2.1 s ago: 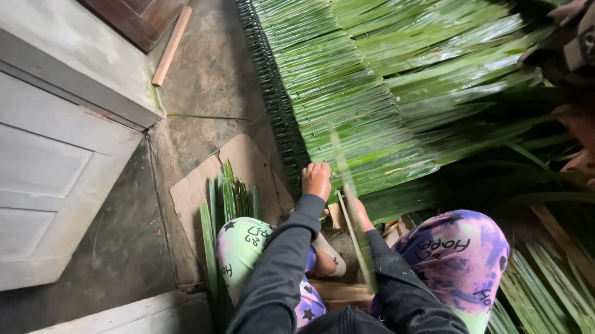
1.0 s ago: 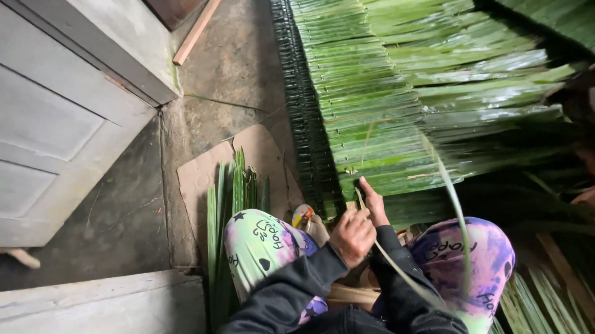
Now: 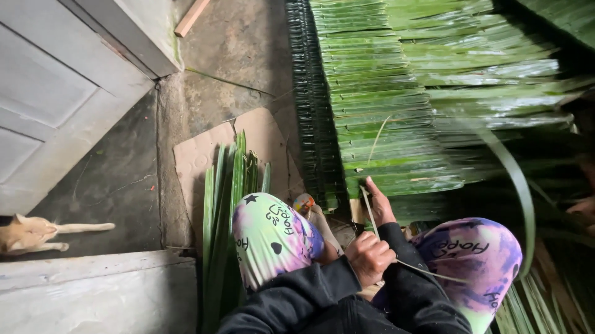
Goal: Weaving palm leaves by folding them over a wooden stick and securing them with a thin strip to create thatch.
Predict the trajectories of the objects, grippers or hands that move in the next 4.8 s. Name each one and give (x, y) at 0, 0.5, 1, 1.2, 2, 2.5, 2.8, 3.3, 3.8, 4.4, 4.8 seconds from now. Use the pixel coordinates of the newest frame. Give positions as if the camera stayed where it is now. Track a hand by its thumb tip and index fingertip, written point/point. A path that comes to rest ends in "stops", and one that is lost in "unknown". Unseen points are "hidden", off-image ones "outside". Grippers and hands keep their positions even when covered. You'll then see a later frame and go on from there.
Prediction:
thin pale binding strip: (521, 274) (490, 254) (415, 272) (425, 241) stops
palm thatch panel on wooden stick: (377, 93) (349, 72) stops
left hand: (389, 253)/(385, 258) (385, 235)/(378, 240) (385, 243)/(386, 238) (383, 250)/(394, 228) (361, 279)/(359, 269) (360, 277)/(355, 269) (361, 277)/(356, 270) (376, 278)/(374, 267) (380, 277)/(378, 269) (266, 213)/(266, 210) (246, 228)/(240, 221)
right hand: (369, 179)/(361, 186) (372, 193)/(369, 194) (388, 196)/(376, 205) (371, 204)/(365, 212) (373, 204)/(370, 207) (369, 206)/(366, 207) (362, 213)/(360, 218) (360, 215)/(358, 217) (358, 221)/(357, 222) (368, 186)/(366, 177) (314, 196)/(308, 179)

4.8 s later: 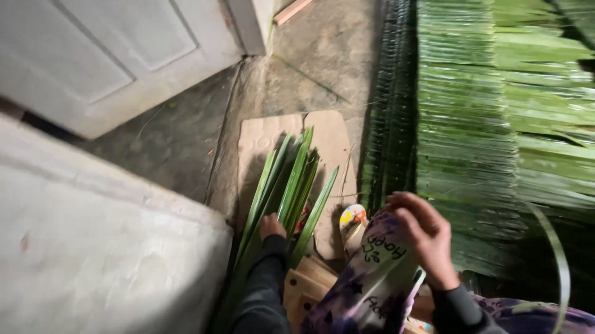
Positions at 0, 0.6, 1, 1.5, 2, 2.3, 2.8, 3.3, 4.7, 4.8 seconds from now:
long green palm leaf: hidden (281, 193) (349, 181) (368, 205) (371, 202) (372, 203) (372, 202) (375, 194) (380, 191) (380, 191)
left hand: (279, 221)/(275, 213) (278, 220)/(272, 211) (314, 237)/(307, 220) (298, 226)/(284, 213) (290, 232)/(278, 224) (288, 231)/(277, 226) (276, 216)/(276, 212) (288, 218)/(281, 212) (282, 210)/(268, 207) (280, 210)/(266, 207)
right hand: (400, 214)/(397, 195) (395, 210)/(394, 193) (381, 177)/(383, 160) (382, 186)/(374, 179) (384, 184)/(374, 181) (384, 185)/(375, 183) (383, 177)/(383, 172) (382, 176)/(383, 167) (394, 176)/(385, 167) (394, 175)/(385, 168)

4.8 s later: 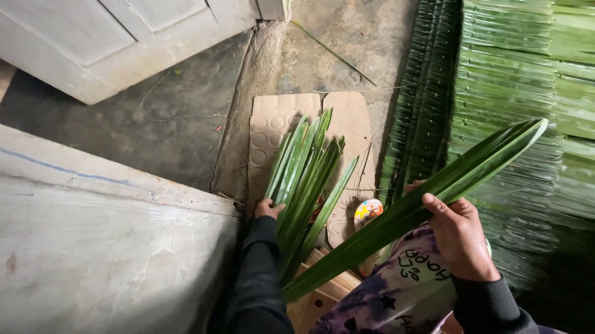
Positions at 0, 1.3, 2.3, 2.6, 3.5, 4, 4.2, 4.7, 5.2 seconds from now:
long green palm leaf: (409, 213) (409, 203) (401, 213) (398, 217) (452, 295) (420, 278) (424, 281) (399, 239) (397, 234)
long green palm leaf: (286, 186) (363, 189) (384, 198) (383, 203) (450, 292) (425, 270) (428, 273) (402, 232) (400, 227)
left hand: (286, 203)/(271, 198) (334, 232)/(327, 212) (347, 234)/(343, 216) (347, 234)/(344, 217) (482, 299)/(500, 296) (398, 254)/(410, 246) (388, 250)/(400, 243) (387, 233)/(393, 223) (392, 227)/(396, 217)
right hand: (429, 198)/(418, 187) (416, 198)/(407, 192) (417, 202)/(406, 196) (410, 206)/(403, 195) outside outside/(471, 329) (479, 327)/(468, 323) (460, 264)/(450, 270) (428, 260)/(427, 256)

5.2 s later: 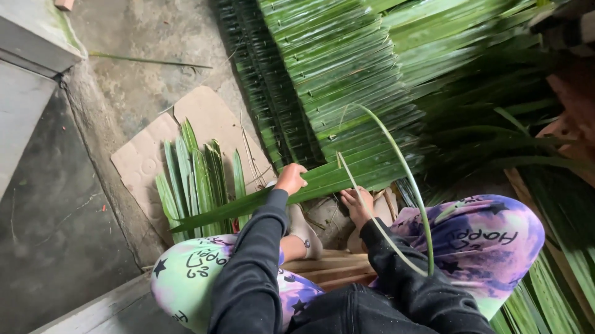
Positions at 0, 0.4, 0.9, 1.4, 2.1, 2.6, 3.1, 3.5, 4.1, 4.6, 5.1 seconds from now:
long green palm leaf: (316, 186) (314, 183) (324, 182) (324, 181) (324, 180) (325, 179) (326, 179) (326, 177) (328, 178) (336, 172) (342, 164)
long green palm leaf: (314, 178) (312, 175) (322, 174) (322, 172) (322, 171) (324, 170) (324, 170) (325, 168) (326, 169) (334, 163) (340, 155)
palm thatch panel on wooden stick: (339, 65) (339, 65) (336, 67) (342, 56) (343, 56) (343, 58) (342, 56) (348, 57) (348, 62) (348, 62) (342, 53)
left hand: (307, 185)/(306, 172) (308, 181)/(307, 169) (311, 181)/(312, 170) (312, 181)/(312, 168) (312, 178)/(314, 166) (315, 178)/(318, 167) (316, 177)/(319, 166) (316, 177)/(319, 165) (317, 176)/(318, 161) (323, 176)/(306, 172) (331, 167)/(307, 174)
right hand: (352, 189)/(351, 185) (346, 187)/(347, 184) (351, 173)/(356, 183) (347, 169)/(354, 181) (345, 169)/(348, 176) (344, 167)/(347, 177) (344, 167)/(347, 175) (343, 165)/(347, 174) (345, 163)/(350, 175) stops

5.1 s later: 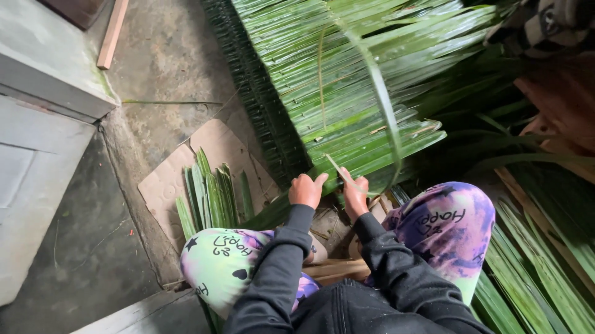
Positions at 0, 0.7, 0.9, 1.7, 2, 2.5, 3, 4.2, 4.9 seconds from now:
long green palm leaf: (339, 173) (354, 164) (356, 165) (385, 159) (386, 157) (396, 160) (407, 176) (394, 158) (382, 150)
long green palm leaf: (337, 164) (352, 156) (353, 157) (381, 151) (383, 148) (392, 153) (403, 170) (391, 151) (378, 142)
palm thatch panel on wooden stick: (321, 70) (320, 54) (316, 51) (320, 59) (321, 60) (321, 64) (322, 65) (330, 68) (321, 62)
left hand: (327, 175)/(307, 184) (331, 166)/(321, 165) (332, 166)/(321, 165) (337, 165)/(327, 164) (334, 154)/(319, 161) (329, 146)/(330, 152) (331, 147)/(332, 153) (327, 145)/(328, 149) (338, 155)/(326, 149)
right hand: (343, 170)/(348, 183) (336, 172)/(341, 180) (333, 169)/(337, 194) (372, 144)/(381, 156) (376, 141)/(386, 151) (386, 146)/(395, 157) (396, 161)/(403, 173) (392, 143)/(392, 154) (380, 138)/(384, 150)

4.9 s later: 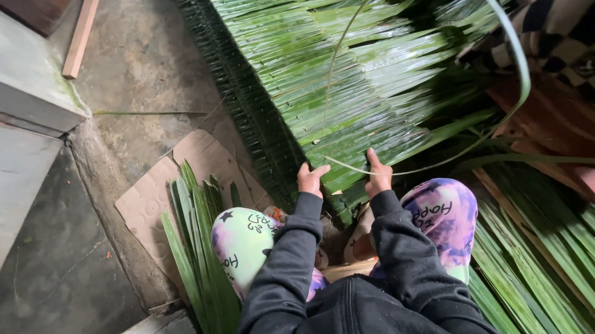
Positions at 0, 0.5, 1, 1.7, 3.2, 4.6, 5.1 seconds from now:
thin pale binding strip: (524, 88) (524, 88) (524, 88) (454, 138) (436, 111) (526, 205) (531, 163)
long green palm leaf: (372, 158) (368, 161) (365, 157) (360, 160) stops
long green palm leaf: (368, 150) (365, 154) (362, 150) (356, 153) (355, 155) (356, 150) (353, 154)
left hand: (330, 164)/(318, 159) (325, 165)/(313, 158) (322, 167)/(310, 159) (322, 160)/(324, 152) (313, 159)/(311, 158) (311, 164)/(312, 163) (304, 177)/(307, 170)
right hand: (370, 146)/(373, 157) (359, 147)/(359, 159) (335, 160)/(340, 167) (332, 160)/(337, 166) (329, 158)/(333, 164) (329, 158)/(334, 163) (331, 152)/(334, 159)

